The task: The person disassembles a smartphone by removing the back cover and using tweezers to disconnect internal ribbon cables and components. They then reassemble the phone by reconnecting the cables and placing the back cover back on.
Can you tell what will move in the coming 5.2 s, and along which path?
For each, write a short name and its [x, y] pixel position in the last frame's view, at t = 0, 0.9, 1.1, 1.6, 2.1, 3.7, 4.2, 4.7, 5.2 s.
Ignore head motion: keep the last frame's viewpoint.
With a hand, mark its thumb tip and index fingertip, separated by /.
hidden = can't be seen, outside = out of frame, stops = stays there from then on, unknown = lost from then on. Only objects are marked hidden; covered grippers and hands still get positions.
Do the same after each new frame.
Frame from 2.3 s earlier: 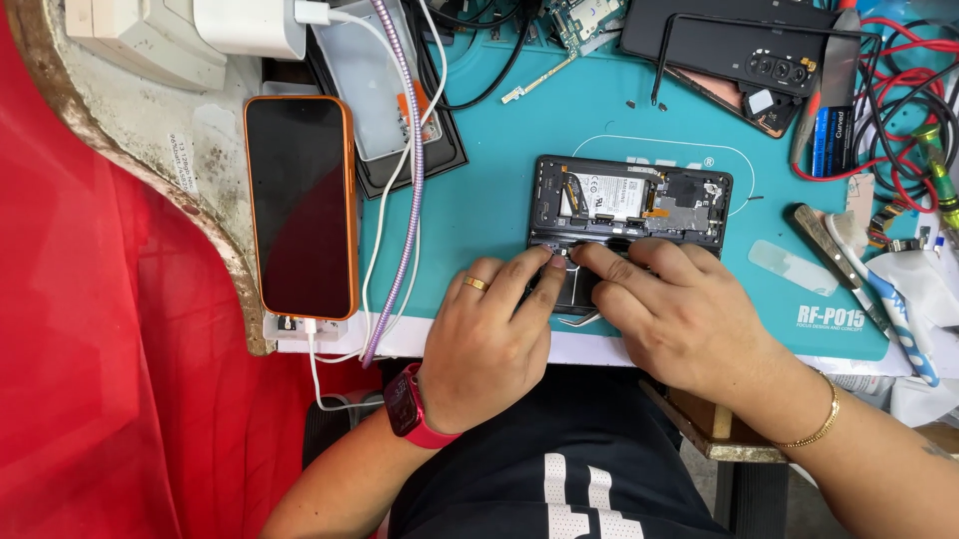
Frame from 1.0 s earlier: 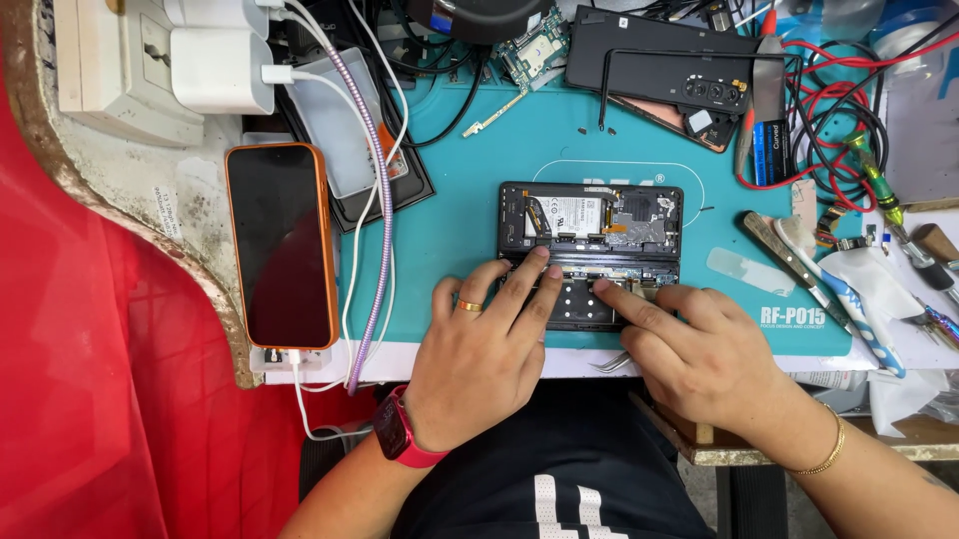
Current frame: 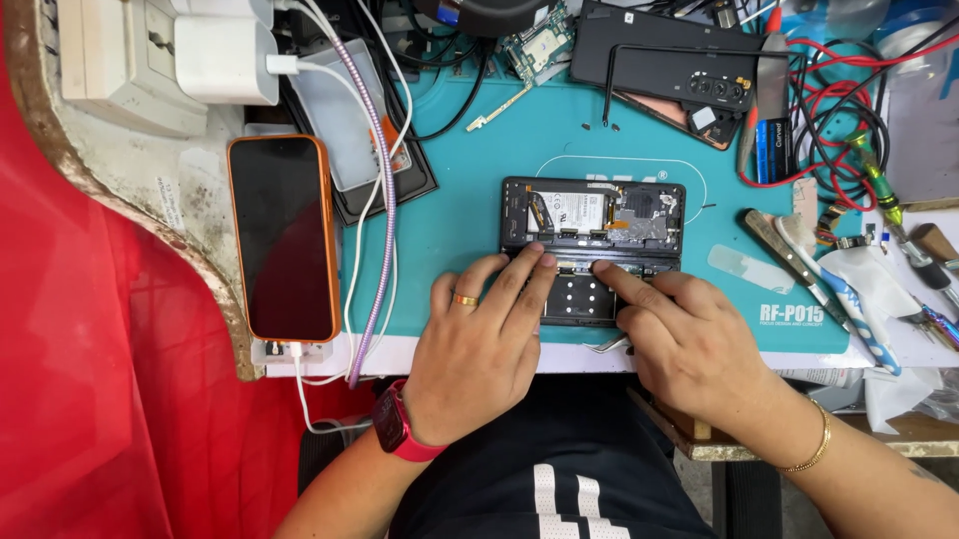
curved metal tweezers: [613, 343] [592, 351] [595, 342] [575, 346] [566, 338] [768, 303] [794, 276] stops
left hand: [532, 314]/[552, 259] [522, 318]/[548, 258] [522, 316]/[548, 258] [521, 317]/[546, 257] [492, 315]/[525, 258] [696, 514]/[746, 485] [618, 341]/[654, 319] [577, 301]/[627, 276] [574, 300]/[624, 276]
right hand: [646, 317]/[632, 326] [626, 321]/[622, 331] [620, 316]/[610, 322] [612, 315]/[599, 326] [607, 311]/[597, 322] [789, 308]/[782, 288] [710, 346]/[694, 335] [714, 333]/[685, 334] [693, 332]/[674, 330]

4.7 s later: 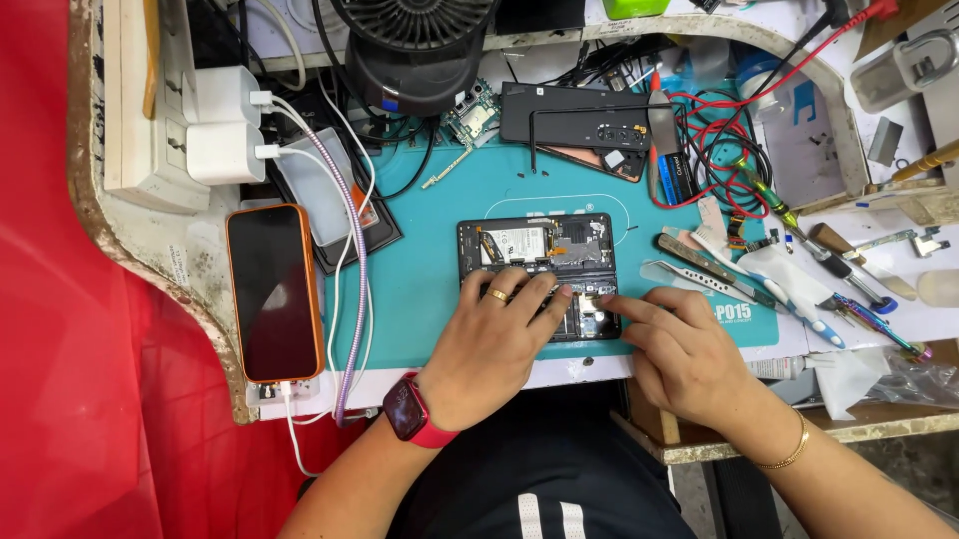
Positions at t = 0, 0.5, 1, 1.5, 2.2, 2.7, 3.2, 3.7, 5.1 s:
green phone motherboard: [474, 117] [474, 117] [474, 117] [474, 117] [474, 117] [474, 117] [455, 137] [594, 266] [598, 247]
left hand: [525, 321]/[564, 295] [525, 322]/[562, 296] [525, 323]/[563, 295] [526, 321]/[564, 292] [503, 310]/[541, 282] [450, 220]/[452, 196] [418, 211]/[434, 192] [524, 292]/[535, 303] [527, 224]/[534, 215]
right hand: [642, 335]/[620, 339] [622, 335]/[610, 337] [614, 335]/[605, 334] [626, 334]/[612, 338] [666, 258]/[663, 245] [525, 216]/[523, 197] [696, 222]/[686, 210] [622, 306]/[617, 229] [621, 281]/[624, 225]

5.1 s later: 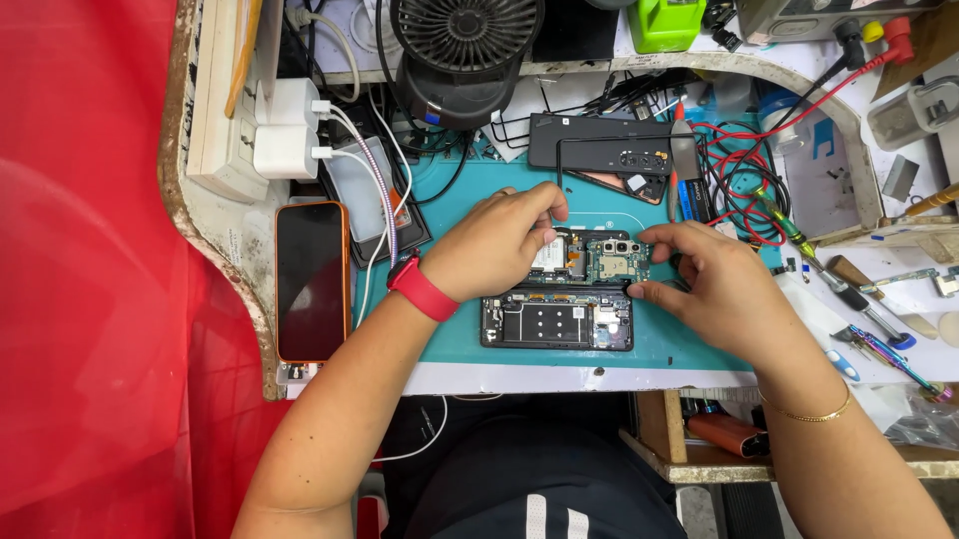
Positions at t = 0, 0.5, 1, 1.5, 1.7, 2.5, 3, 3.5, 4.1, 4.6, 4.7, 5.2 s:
left hand: [548, 234]/[556, 226] [511, 252]/[528, 253] [513, 254]/[518, 262] [518, 254]/[514, 263] [519, 251]/[511, 259] [546, 291]/[514, 261] [544, 282]/[514, 261] [543, 282]/[515, 261] [544, 280]/[515, 260] [542, 260]/[524, 247] [539, 255]/[530, 231] [512, 272]/[522, 269]

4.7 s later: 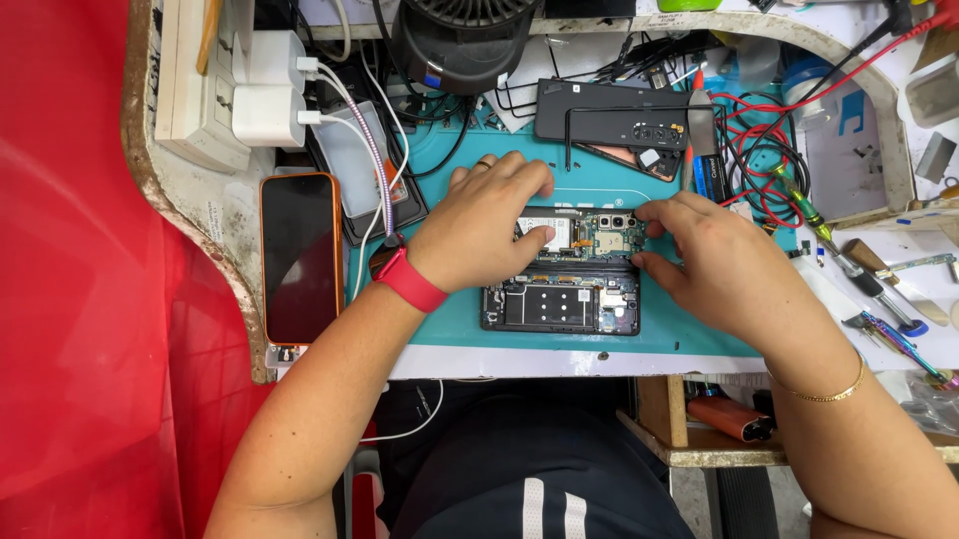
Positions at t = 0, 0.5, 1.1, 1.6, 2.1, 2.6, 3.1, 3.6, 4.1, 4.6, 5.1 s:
left hand: [546, 233]/[537, 206] [516, 250]/[527, 248] [543, 242]/[544, 248] [559, 250]/[570, 254] [553, 253]/[555, 249] [555, 258]/[553, 263] [560, 261]/[556, 268] [560, 262]/[557, 268] [560, 263]/[557, 269] [543, 247]/[548, 247] [534, 235]/[545, 221]
right hand: [644, 259]/[644, 217] [645, 259]/[644, 221] [639, 260]/[639, 221] [639, 261]/[637, 222] [634, 261]/[633, 219] [674, 264]/[657, 245] [660, 296]/[630, 256] [665, 291]/[638, 241] [662, 298]/[632, 241] [657, 286]/[612, 243] [653, 274]/[604, 234]

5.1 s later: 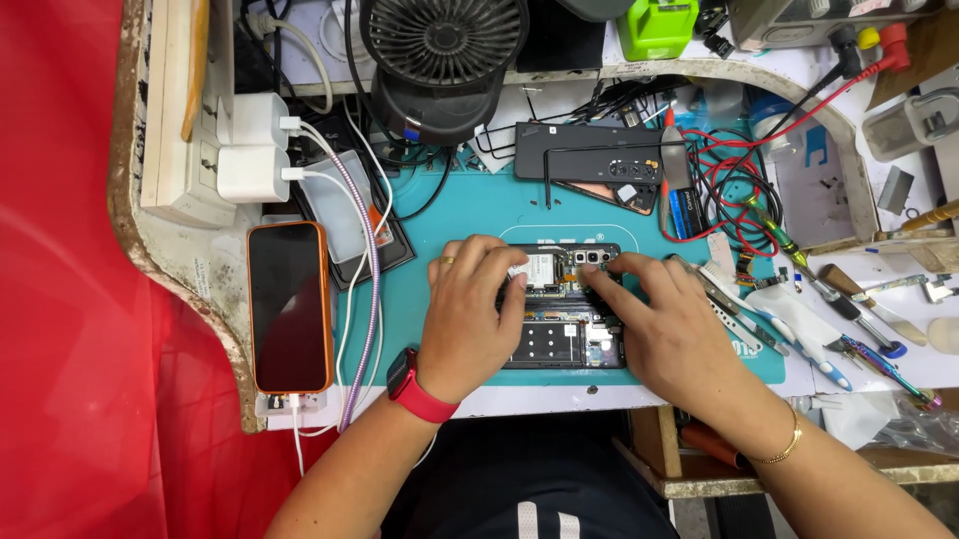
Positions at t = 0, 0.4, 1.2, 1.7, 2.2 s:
left hand: [517, 277]/[527, 262] [540, 259]/[559, 242] [514, 242]/[528, 236] [523, 250]/[534, 237] [524, 251]/[532, 229]
right hand: [636, 308]/[586, 271] [642, 303]/[597, 286] [611, 307]/[600, 319] [643, 294]/[630, 312] [631, 297]/[618, 317]

